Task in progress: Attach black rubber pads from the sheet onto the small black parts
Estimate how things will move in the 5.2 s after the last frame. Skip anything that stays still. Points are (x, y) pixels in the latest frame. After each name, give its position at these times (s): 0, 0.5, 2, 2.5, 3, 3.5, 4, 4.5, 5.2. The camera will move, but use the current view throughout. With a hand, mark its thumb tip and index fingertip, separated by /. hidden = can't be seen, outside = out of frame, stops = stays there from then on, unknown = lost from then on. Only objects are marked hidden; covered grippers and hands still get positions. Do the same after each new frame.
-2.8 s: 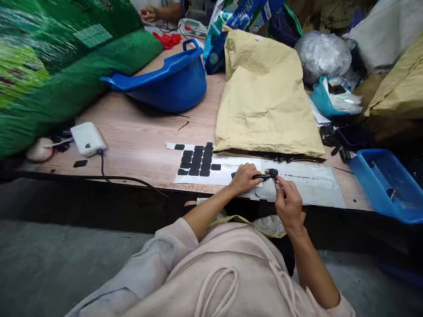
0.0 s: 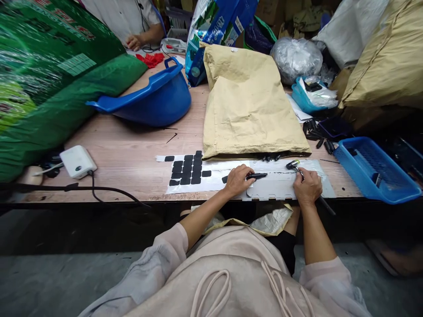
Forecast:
small hammer with black handle: (301, 175) (277, 178) (304, 173) (303, 173) (303, 173) (303, 175) (303, 173) (301, 172) (265, 178)
slim black plastic part: (256, 175) (256, 176) (257, 176) (257, 216) hidden hidden hidden hidden hidden
slim black plastic part: hidden hidden hidden hidden hidden hidden (261, 165) (256, 174) (253, 173)
left hand: (253, 179)/(253, 175) (254, 179)/(254, 175) (254, 180)/(253, 176) (252, 218)/(254, 214) (256, 190)/(257, 190) (263, 139)/(261, 140) (259, 169)/(258, 166) (253, 178)/(253, 174) (254, 178)/(254, 174)
right hand: (298, 174)/(298, 169) (277, 178)/(274, 171) (303, 174)/(302, 168) (302, 173)/(301, 166) (301, 173)/(301, 167) (301, 173)/(300, 168) (301, 173)/(301, 168) (299, 172)/(296, 166) (267, 179)/(261, 172)

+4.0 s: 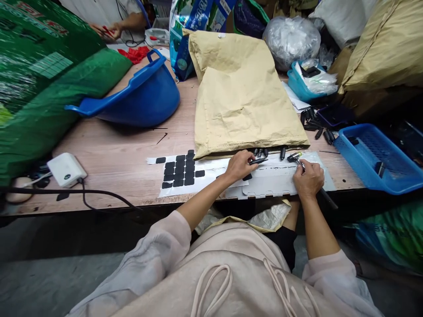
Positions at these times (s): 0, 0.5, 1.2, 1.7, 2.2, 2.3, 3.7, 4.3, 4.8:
small hammer with black handle: (302, 166) (299, 165) (261, 175) (284, 167) (309, 164) (310, 165) (309, 166) (269, 176) (261, 176)
slim black plastic part: (257, 161) (252, 170) (249, 170) (253, 170) (253, 173) (258, 187) hidden hidden hidden
left hand: (255, 165)/(254, 162) (250, 174)/(249, 170) (251, 174)/(250, 171) (251, 174)/(250, 170) (252, 178)/(251, 174) (256, 192)/(255, 188) (248, 175)/(248, 172) stops
right hand: (300, 167)/(299, 161) (297, 166)/(294, 159) (262, 175)/(257, 168) (284, 169)/(282, 161) (308, 167)/(307, 160) (308, 167)/(308, 160) (307, 166)/(307, 160) (269, 175)/(265, 167) (262, 175)/(257, 168)

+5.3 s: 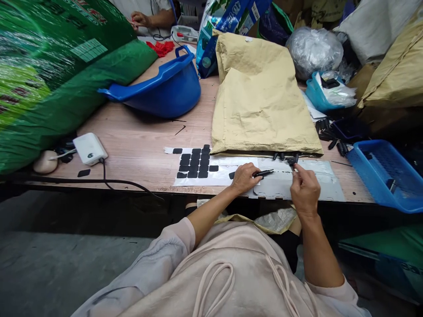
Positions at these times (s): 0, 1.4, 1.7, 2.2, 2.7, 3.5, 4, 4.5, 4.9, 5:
small hammer with black handle: (295, 171) (319, 173) (320, 173) (320, 173) (320, 172) (273, 176) (273, 178) (309, 177) stops
slim black plastic part: hidden hidden hidden hidden (258, 173) (257, 172) (256, 174) (259, 174) (264, 211) (257, 212)
left hand: (260, 177)/(260, 174) (262, 167)/(262, 162) (259, 137)/(261, 133) (263, 144)/(262, 140) (257, 177)/(258, 173) (259, 176)/(258, 174) (258, 176)/(257, 175) (259, 177)/(257, 174) (260, 213)/(259, 210) (254, 216)/(253, 214)
right hand: (296, 173)/(292, 164) (318, 174)/(320, 168) (318, 174)/(320, 168) (318, 174)/(319, 169) (318, 174)/(319, 168) (272, 178)/(267, 170) (274, 178)/(269, 171) (308, 178)/(307, 172) stops

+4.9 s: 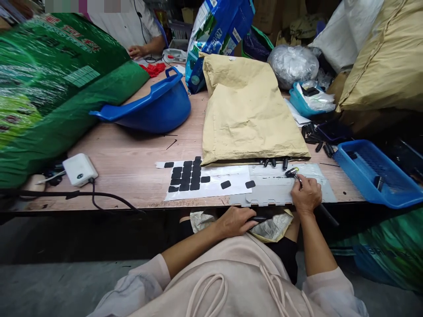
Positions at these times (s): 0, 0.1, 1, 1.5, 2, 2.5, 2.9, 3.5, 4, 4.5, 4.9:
small hammer with black handle: (299, 181) (299, 182) (299, 182) (299, 180) (262, 185) (260, 185) (280, 180) (305, 177) stops
slim black plastic part: (286, 164) (286, 164) (289, 161) (249, 182) (247, 181) (246, 181) (248, 180) (249, 182) hidden hidden hidden
left hand: (254, 222)/(254, 218) (249, 225)/(248, 223) (287, 166)/(285, 163) (246, 185)/(246, 181) (248, 184)/(247, 181) (247, 183)/(247, 181) (247, 184)/(247, 181) (248, 185)/(246, 182) (252, 227)/(252, 221) (246, 155)/(246, 155) (256, 152)/(254, 153)
right hand: (298, 181)/(296, 175) (297, 181)/(296, 175) (297, 181)/(296, 176) (298, 181)/(297, 176) (262, 185)/(258, 178) (261, 186)/(256, 179) (280, 181)/(277, 174) (303, 178)/(303, 172) stops

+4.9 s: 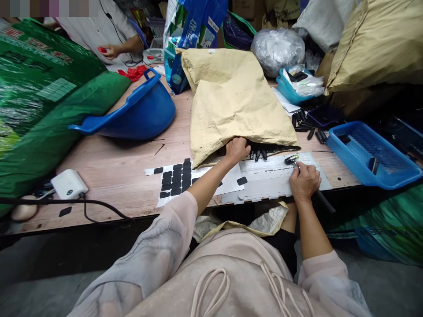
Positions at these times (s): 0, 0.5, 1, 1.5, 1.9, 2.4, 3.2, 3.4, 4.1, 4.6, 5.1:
small hammer with black handle: (297, 168) (298, 168) (298, 167) (255, 176) (256, 175) (283, 168) (291, 169) (291, 170) (290, 170) (290, 170) (274, 171)
slim black plastic part: hidden (243, 161) (241, 173) (240, 173) (241, 173) (242, 173) (249, 218) hidden hidden hidden hidden
left hand: (247, 147)/(245, 148) (240, 166)/(241, 165) (241, 176)/(240, 173) (242, 175)/(242, 173) (242, 175)/(242, 174) (242, 176)/(241, 174) (246, 222)/(244, 219) (241, 223)/(241, 218) (252, 149)/(249, 151) (241, 177)/(241, 176) (241, 179)/(240, 175)
right hand: (296, 169)/(296, 163) (296, 168)/(296, 163) (297, 168)/(296, 162) (254, 178)/(250, 170) (256, 176)/(251, 168) (283, 168)/(280, 163) (289, 169)/(288, 164) (289, 169)/(288, 164) (288, 170)/(287, 165) (289, 170)/(287, 165) (272, 172)/(269, 166)

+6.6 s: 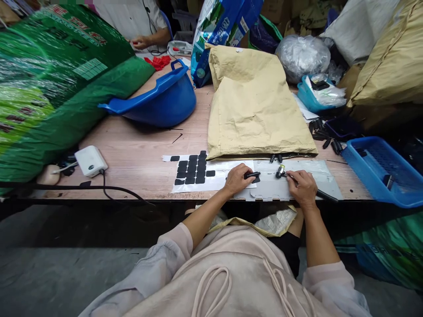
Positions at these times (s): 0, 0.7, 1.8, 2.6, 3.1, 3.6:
small hammer with black handle: (291, 178) (291, 179) (291, 178) (267, 176) (267, 178) (303, 175)
left hand: (252, 176)/(251, 173) (250, 220)/(250, 217) (252, 180)/(252, 175) stops
right hand: (289, 175)/(286, 172) (288, 176)/(286, 173) (287, 176)/(285, 172) (266, 177)/(261, 170) (267, 176)/(263, 170) (301, 173)/(299, 168)

